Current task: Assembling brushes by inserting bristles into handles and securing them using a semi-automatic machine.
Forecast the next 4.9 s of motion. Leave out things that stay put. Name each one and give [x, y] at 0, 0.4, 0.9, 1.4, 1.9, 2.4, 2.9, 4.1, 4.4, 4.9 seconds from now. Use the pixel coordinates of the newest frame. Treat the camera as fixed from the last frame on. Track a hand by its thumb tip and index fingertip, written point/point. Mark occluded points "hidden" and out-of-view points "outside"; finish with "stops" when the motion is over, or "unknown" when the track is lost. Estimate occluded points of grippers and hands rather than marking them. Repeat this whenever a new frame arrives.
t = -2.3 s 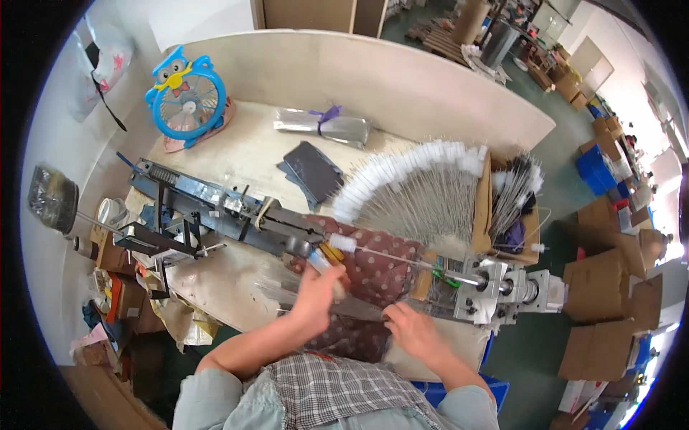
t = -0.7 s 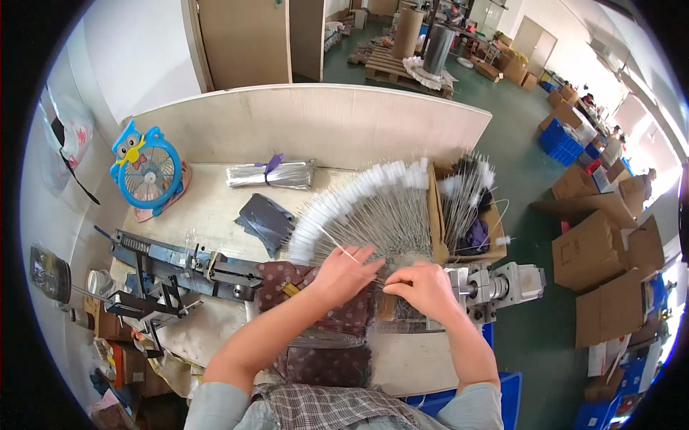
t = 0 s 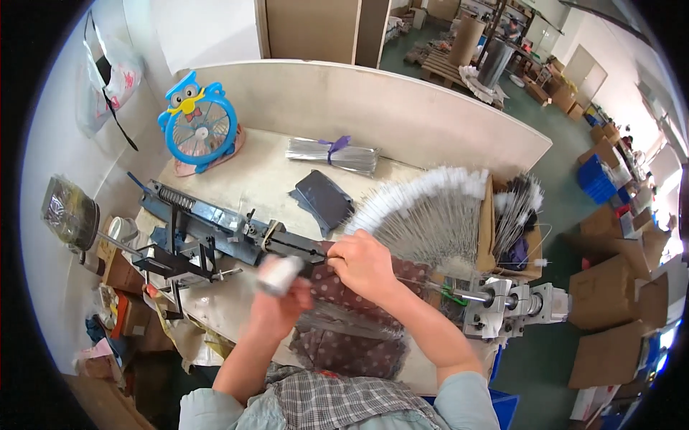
white-wrapped clamp lever: [280, 275] [324, 293] [316, 286] [319, 292] stops
yellow bristle clip: [340, 275] [340, 275] [342, 285] [343, 296] [377, 272] [391, 279] [346, 250] [340, 261] [343, 262] [347, 258]
wire-stem brush: [401, 278] [409, 281] [382, 273] stops
white bristle tuft: hidden hidden hidden hidden [367, 270] [382, 274] [341, 260] [335, 261] [340, 263] [341, 261]
left hand: [284, 263]/[302, 282] [332, 293]/[322, 297] [324, 296]/[314, 290] [221, 275]/[229, 281] [359, 279]/[366, 283] [377, 277]/[384, 276] [339, 266]/[345, 271] [334, 266]/[338, 261] [338, 268]/[341, 264] [341, 267]/[341, 263]
right hand: [332, 260]/[334, 258] [342, 261]/[342, 253] [340, 288]/[341, 277] [357, 299]/[350, 288] [389, 277]/[387, 268] [406, 282]/[404, 271] [357, 257]/[358, 250] [353, 273]/[351, 261] [355, 280]/[355, 263] [356, 274]/[357, 260]

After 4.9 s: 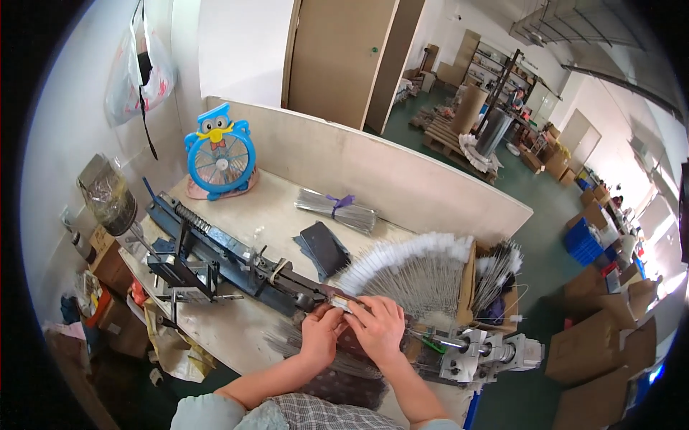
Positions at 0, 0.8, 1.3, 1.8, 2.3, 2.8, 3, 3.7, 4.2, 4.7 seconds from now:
white-wrapped clamp lever: [316, 327] [316, 327] [316, 327] [316, 327] [316, 327] [322, 325] [306, 311] [297, 307] [297, 307] [321, 324]
yellow bristle clip: [342, 303] [344, 304] [344, 310] [337, 319] [337, 319] [337, 319] [337, 319] [337, 319] [337, 319] hidden
wire-stem brush: hidden hidden hidden hidden hidden hidden hidden [427, 278] [375, 308] [393, 320]
white bristle tuft: [340, 303] [341, 304] [342, 308] [353, 305] [353, 305] [353, 305] [353, 305] [352, 315] hidden hidden
left hand: [337, 309]/[338, 305] [338, 308]/[338, 307] [315, 302]/[334, 308] [314, 327]/[319, 319] [142, 300]/[151, 301] [332, 331]/[332, 330] [303, 299]/[323, 315] [420, 335]/[420, 329] [341, 347]/[345, 338] [310, 314]/[316, 331]
right hand: [351, 316]/[353, 304] [351, 313]/[351, 302] [360, 323]/[364, 315] [371, 359]/[374, 354] [391, 365]/[386, 361] [389, 370]/[385, 363] [394, 376]/[392, 372] [443, 321]/[444, 313] [386, 322]/[387, 320] [328, 303]/[330, 300]

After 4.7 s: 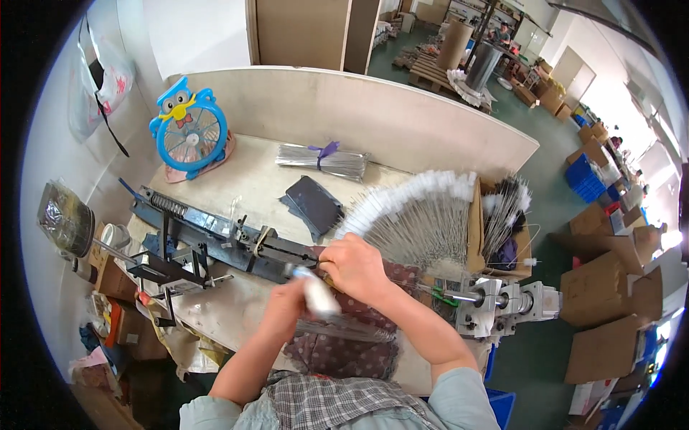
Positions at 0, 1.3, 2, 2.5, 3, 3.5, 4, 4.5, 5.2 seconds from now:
yellow bristle clip: hidden [339, 296] [378, 277] [338, 252] [343, 264] [335, 263] [335, 262] [340, 262] [341, 273]
wire-stem brush: [396, 279] [370, 276] stops
white bristle tuft: hidden hidden [365, 273] [337, 262] [331, 266] [330, 263] [332, 268] [334, 265] [348, 268]
left hand: [306, 282]/[316, 298] [213, 281]/[219, 285] [359, 277]/[366, 279] [327, 269]/[334, 271] [318, 264]/[340, 265] [330, 269]/[335, 265] [329, 269]/[334, 266] [336, 271]/[338, 267] [306, 268]/[335, 266]
right hand: [324, 265]/[326, 262] [346, 300]/[349, 291] [389, 281]/[388, 269] [349, 260]/[351, 254] [346, 269]/[349, 259] [346, 275]/[343, 262] [348, 277]/[345, 262] [351, 277]/[351, 262] [372, 285]/[373, 276]

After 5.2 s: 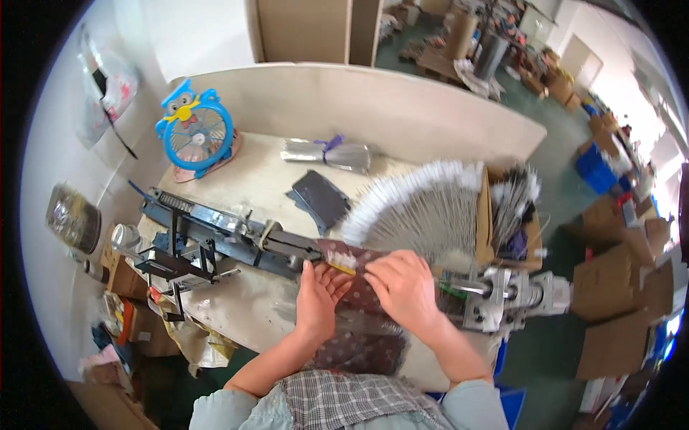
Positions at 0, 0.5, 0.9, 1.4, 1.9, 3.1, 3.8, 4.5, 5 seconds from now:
white-wrapped clamp lever: [316, 290] [316, 290] [316, 290] [340, 292] [266, 269] [256, 269] [320, 290] [317, 288] hidden
yellow bristle clip: [341, 267] [338, 273] [338, 273] [338, 273] [338, 273] [338, 273] [338, 273] [338, 287] [367, 260]
wire-stem brush: [363, 270] [363, 270] [363, 270] [363, 270] [395, 292] hidden hidden hidden hidden
wire-stem brush: hidden hidden hidden hidden [436, 241] [395, 273] [357, 266] stops
left hand: [306, 262]/[336, 260] [183, 295]/[193, 295] [175, 301]/[187, 301] [342, 283]/[346, 289] [385, 319]/[390, 319] [264, 268]/[287, 281] [327, 279]/[329, 285] [212, 279]/[220, 283] [346, 276]/[354, 283]
right hand: [373, 278]/[374, 269] [398, 325]/[400, 323] [409, 321]/[410, 318] [402, 327]/[399, 320] [475, 275]/[475, 263] [325, 260]/[327, 257] [354, 280]/[353, 270] [343, 292]/[347, 284] [381, 263]/[380, 253]

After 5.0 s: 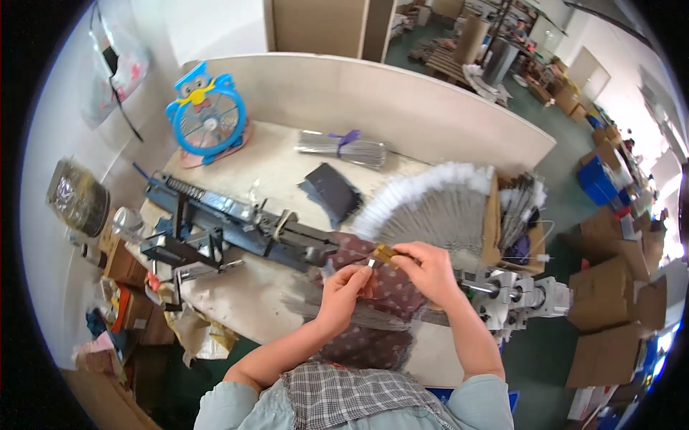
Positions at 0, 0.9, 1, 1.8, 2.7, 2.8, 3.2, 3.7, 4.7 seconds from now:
yellow bristle clip: [385, 256] [365, 255] [364, 257] [355, 252] [358, 253] [358, 252] [358, 251] [361, 259] [346, 263]
white bristle tuft: [371, 262] [360, 251] [358, 253] [354, 251] [354, 254] [355, 254] [357, 252] [374, 259] [374, 259]
left hand: [364, 271]/[371, 278] [350, 255]/[360, 264] [350, 256]/[362, 265] [348, 260]/[353, 258] [352, 258]/[355, 253] [351, 258]/[355, 254] [351, 257]/[354, 255] [323, 254]/[352, 254] [183, 291]/[193, 292]
right hand: [399, 260]/[398, 250] [370, 251]/[371, 247] [370, 251]/[371, 247] [366, 266]/[365, 252] [368, 265]/[369, 252] [368, 265]/[369, 252] [371, 267]/[373, 253] [387, 274]/[389, 264] [404, 316]/[405, 313]

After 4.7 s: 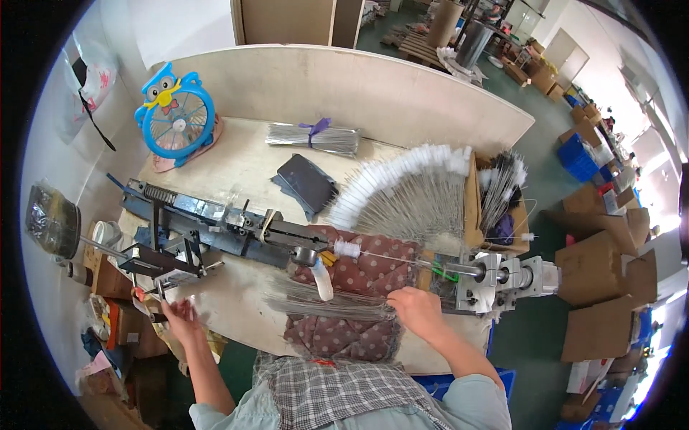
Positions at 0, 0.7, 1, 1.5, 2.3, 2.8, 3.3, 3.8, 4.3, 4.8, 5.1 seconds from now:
white-wrapped clamp lever: [322, 279] [292, 270] [264, 264] [264, 264] [264, 264] [264, 264] [286, 266] [316, 278] [312, 276] [312, 276] hidden
yellow bristle clip: [327, 258] [327, 258] [327, 258] [327, 258] [327, 258] [327, 258] [327, 258] [327, 258] [336, 273] [342, 290] [366, 245]
folded metal wire: hidden hidden hidden hidden [403, 232] [389, 260] [396, 262] [350, 249] stops
left hand: [166, 300]/[176, 300] [289, 251]/[316, 267] [331, 294]/[351, 315] [411, 261]/[412, 254] [406, 209]/[404, 208] [393, 238]/[394, 230] [282, 246]/[307, 262] [327, 270]/[326, 273] [241, 270]/[246, 270] [215, 275]/[222, 278] [337, 266]/[345, 270]
right hand: [389, 304]/[389, 301] [416, 311]/[413, 305] [484, 301]/[481, 295] [452, 251]/[452, 239] [431, 265]/[432, 260] [398, 264]/[398, 258] [325, 245]/[326, 243] [350, 266]/[350, 257] [342, 279]/[345, 270] [354, 290]/[355, 279] [381, 254]/[380, 244]

